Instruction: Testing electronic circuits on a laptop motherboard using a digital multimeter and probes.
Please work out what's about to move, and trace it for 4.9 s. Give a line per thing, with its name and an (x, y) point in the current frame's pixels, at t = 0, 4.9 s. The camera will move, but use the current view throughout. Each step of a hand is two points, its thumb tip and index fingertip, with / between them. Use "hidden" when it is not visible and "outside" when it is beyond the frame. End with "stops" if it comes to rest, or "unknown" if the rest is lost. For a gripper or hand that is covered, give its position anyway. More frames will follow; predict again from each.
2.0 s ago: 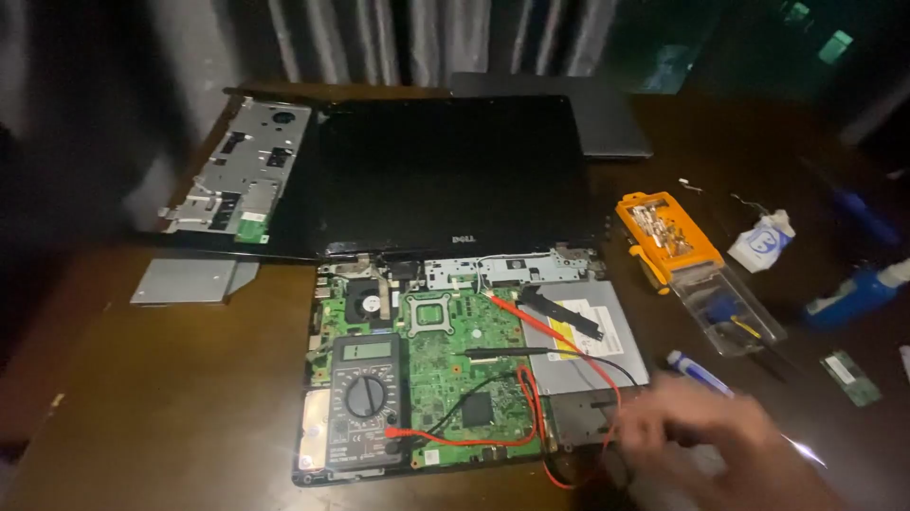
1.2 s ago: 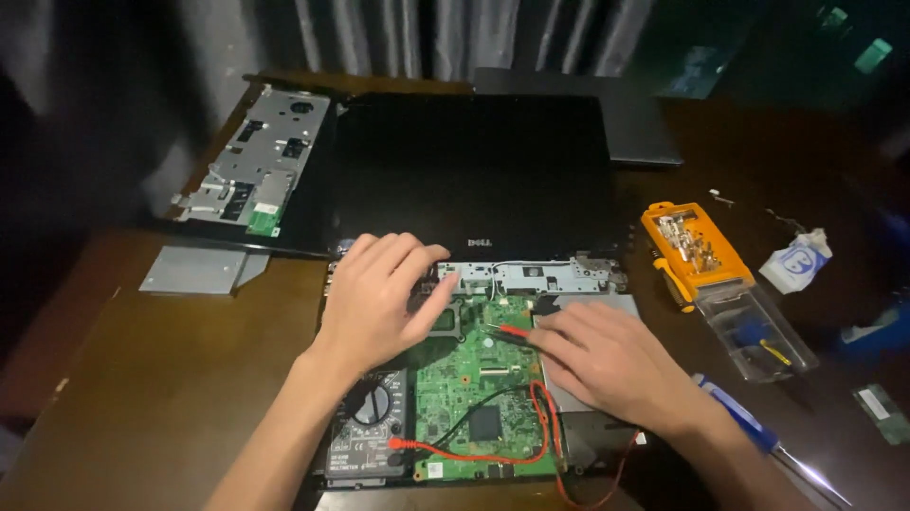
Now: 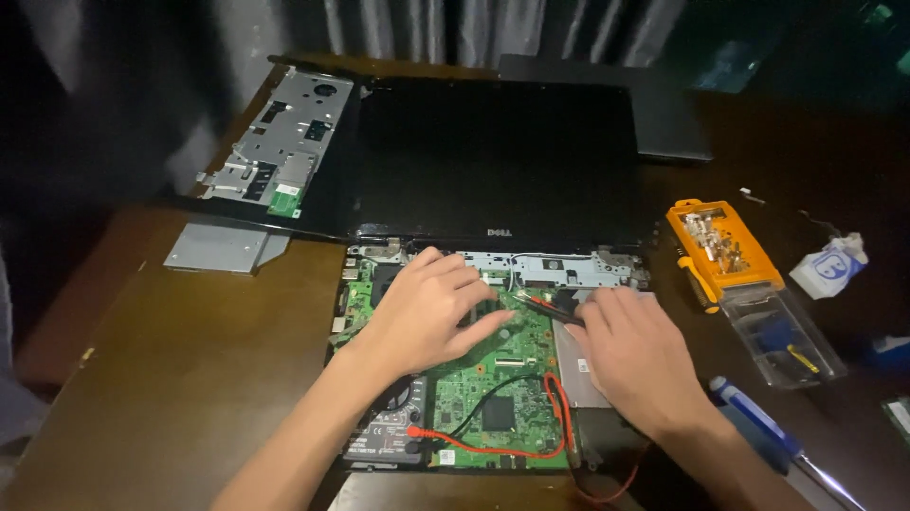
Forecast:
left hand: (512, 317)/(486, 303) (229, 376)/(187, 348)

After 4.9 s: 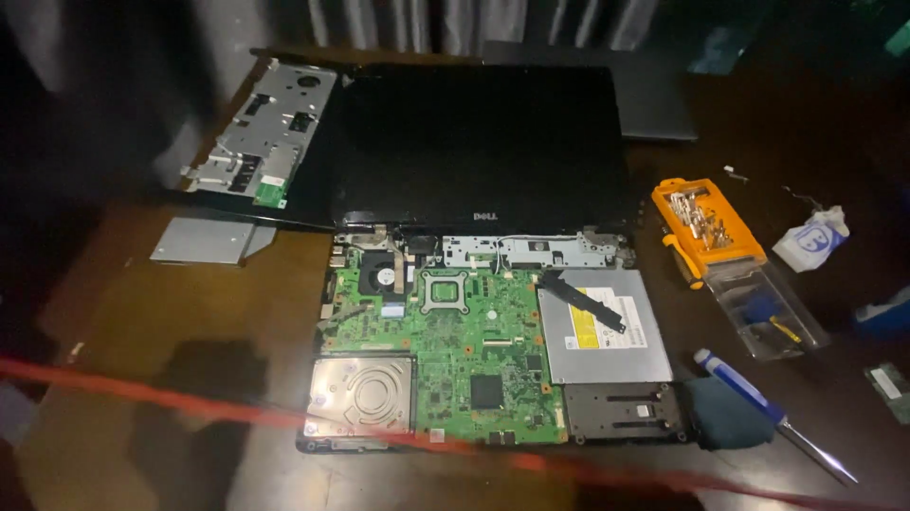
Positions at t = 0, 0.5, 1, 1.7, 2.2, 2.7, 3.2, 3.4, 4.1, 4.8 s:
black digital multimeter: hidden hidden (427, 420) (397, 369) (376, 368) (378, 355) stops
red test probe with lead: hidden hidden hidden hidden (553, 345) (532, 337) (573, 322) (591, 315) (556, 311) (549, 303)
black test probe with lead: hidden hidden hidden (660, 437) (545, 354) (513, 328) (500, 378) (493, 333) (498, 365) (464, 349)
left hand: (211, 352)/(170, 328) (39, 301)/(80, 328) (444, 392)/(348, 319) (455, 376)/(380, 287) (419, 361)/(331, 286) (543, 354)/(520, 359) (530, 406)/(531, 370) (525, 368)/(512, 331) (530, 416)/(521, 395) (495, 394)/(481, 371)

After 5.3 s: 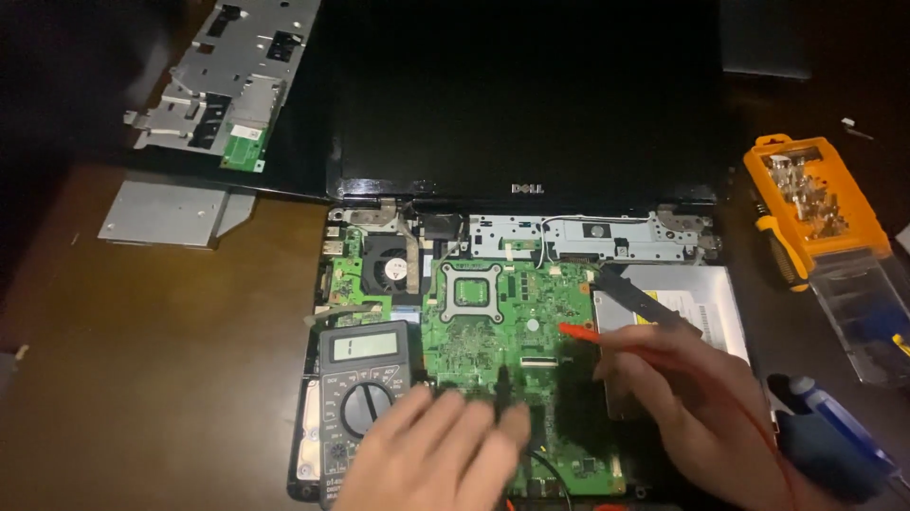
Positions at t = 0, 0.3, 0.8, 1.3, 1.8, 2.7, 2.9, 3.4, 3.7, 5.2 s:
black digital multimeter: (365, 406) (365, 406) (351, 416) (438, 428) (485, 441) (497, 452) (501, 454) (492, 460) (462, 427) (354, 382)
red test probe with lead: (604, 341) (535, 395) (392, 361) (433, 287) (510, 264) (506, 275) (504, 276) (501, 282) (455, 271) (524, 314)
black test probe with lead: (503, 400) (547, 439) (439, 385) (451, 321) (527, 288) (518, 300) (517, 300) (513, 311) (452, 289) (555, 283)
short gray internal laptop cable: (337, 309) (337, 309) (337, 309) (337, 309) (326, 319) (339, 323) (339, 321) (333, 326) (326, 332) hidden
left hand: (568, 484)/(515, 437) (590, 483)/(573, 455) (365, 498)/(350, 450) (408, 464)/(405, 421) (260, 353)/(265, 317) (303, 337)/(309, 350) (309, 335)/(303, 332) (310, 344)/(311, 348) (331, 403)/(303, 349) (621, 457)/(631, 428)
right hand: (632, 366)/(598, 357) (573, 486)/(530, 422) (435, 352)/(409, 413) (434, 341)/(406, 356) (505, 302)/(500, 346) (502, 315)/(506, 355) (500, 316)/(506, 360) (490, 329)/(486, 363) (430, 306)/(439, 337) (537, 294)/(494, 345)

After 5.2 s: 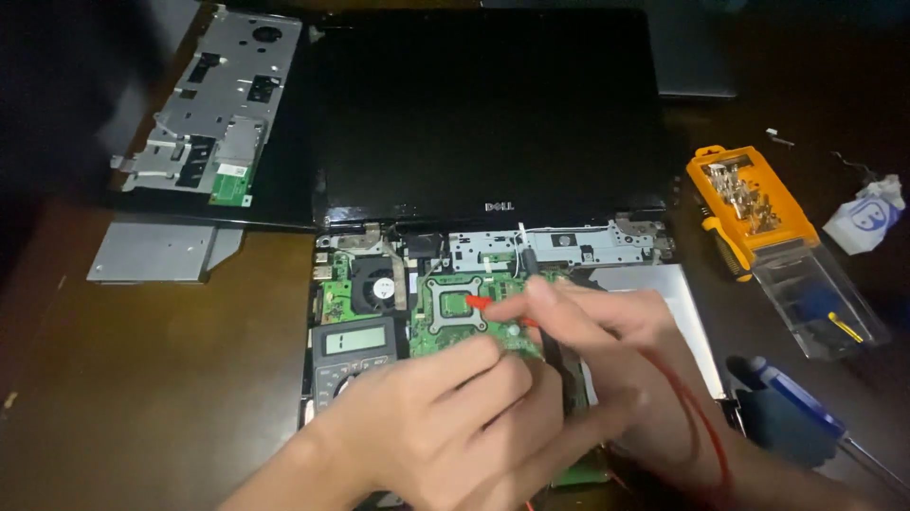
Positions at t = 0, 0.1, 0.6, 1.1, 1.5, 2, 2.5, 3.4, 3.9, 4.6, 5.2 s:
red test probe with lead: (509, 312) (515, 341) (619, 299) (593, 345) (608, 335) (603, 339) (569, 362) (564, 361) stops
black test probe with lead: (533, 281) (533, 319) (508, 358) (550, 364) (556, 362) (538, 395) (531, 373) (528, 363) stops
left hand: (599, 418)/(605, 394) (604, 412)/(577, 394) (533, 397)/(525, 392) (548, 430)/(530, 428) (541, 439)/(557, 405) (501, 467)/(537, 395) (510, 431)/(526, 402) (521, 416)/(533, 396) (523, 421)/(534, 395) (522, 422)/(533, 399) (519, 415)/(530, 398)
right hand: (519, 293)/(485, 343) (532, 308)/(514, 364) (643, 308)/(619, 326) (612, 352)/(580, 346) (615, 338)/(596, 338) (611, 344)/(594, 341) (569, 389)/(560, 355) (582, 426)/(555, 367) (581, 403)/(557, 361) (583, 403)/(554, 359) (568, 393)/(553, 355)

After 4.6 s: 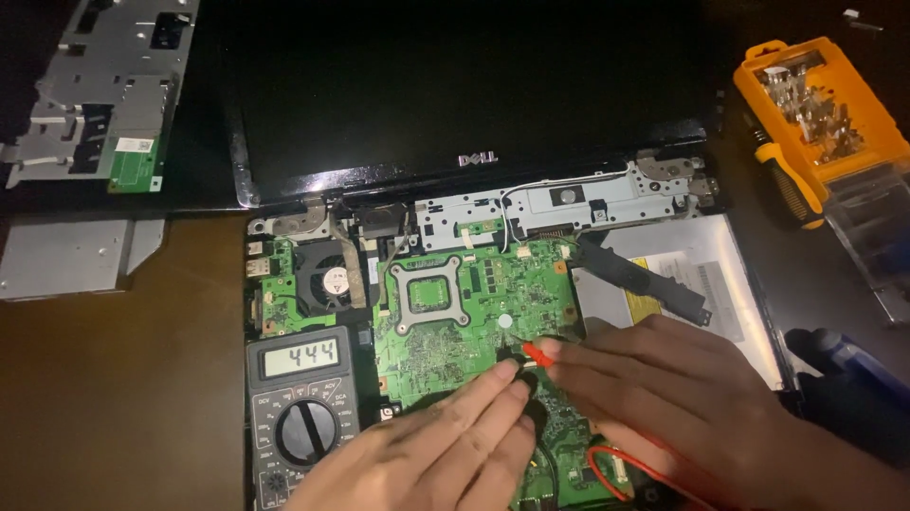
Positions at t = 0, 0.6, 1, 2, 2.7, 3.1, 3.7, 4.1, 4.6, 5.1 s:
red test probe with lead: (563, 372) (563, 374) (562, 374) (562, 371) (562, 371) (561, 370) (572, 378) (584, 402) stops
black test probe with lead: (518, 380) (517, 383) (516, 383) (516, 382) (516, 383) (516, 383) (520, 384) (541, 417) (536, 421) (531, 415)
left hand: (511, 464)/(526, 428) (507, 454)/(523, 425) (506, 457)/(524, 426) (512, 463)/(526, 427) (508, 460)/(523, 428) (513, 465)/(526, 428) (513, 474)/(522, 436) outside/(554, 446) (520, 485)/(542, 442) (501, 492)/(537, 437)
right hand: (594, 441)/(553, 374) (574, 416)/(551, 370) (579, 419)/(550, 370) (567, 395)/(549, 365) (574, 399)/(549, 359) (576, 400)/(548, 358) (586, 429)/(547, 361) (620, 487)/(565, 391) (599, 451)/(560, 399) (582, 437)/(565, 408)

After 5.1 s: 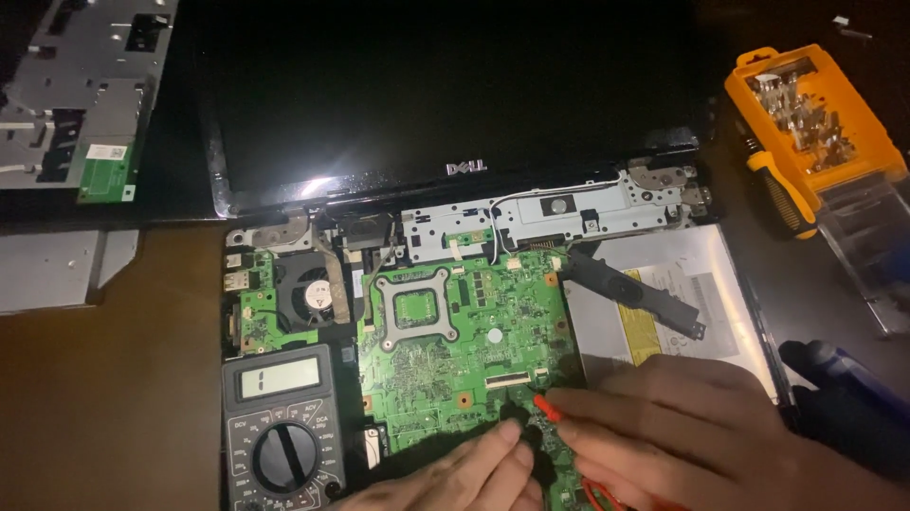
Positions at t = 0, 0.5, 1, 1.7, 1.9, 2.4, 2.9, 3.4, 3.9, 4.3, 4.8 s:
red test probe with lead: (572, 427) (570, 426) (568, 425) (571, 429) (574, 434) (621, 504) (600, 502) outside (571, 479) (569, 479) (565, 467)
black test probe with lead: (522, 433) (522, 430) (522, 428) (525, 427) (523, 425) (537, 432) outside outside outside outside outside
left hand: outside/(529, 456) outside/(527, 448) outside/(531, 448) outside/(533, 444) (491, 501)/(551, 461) (545, 485)/(546, 436) outside outside outside outside outside
right hand: (575, 462)/(557, 432) (576, 477)/(551, 426) (572, 462)/(550, 413) (564, 462)/(548, 429) (588, 493)/(552, 426) (590, 491)/(573, 482) outside/(566, 470) outside/(562, 487) (569, 507)/(564, 456) (571, 503)/(559, 449) (575, 494)/(562, 437)

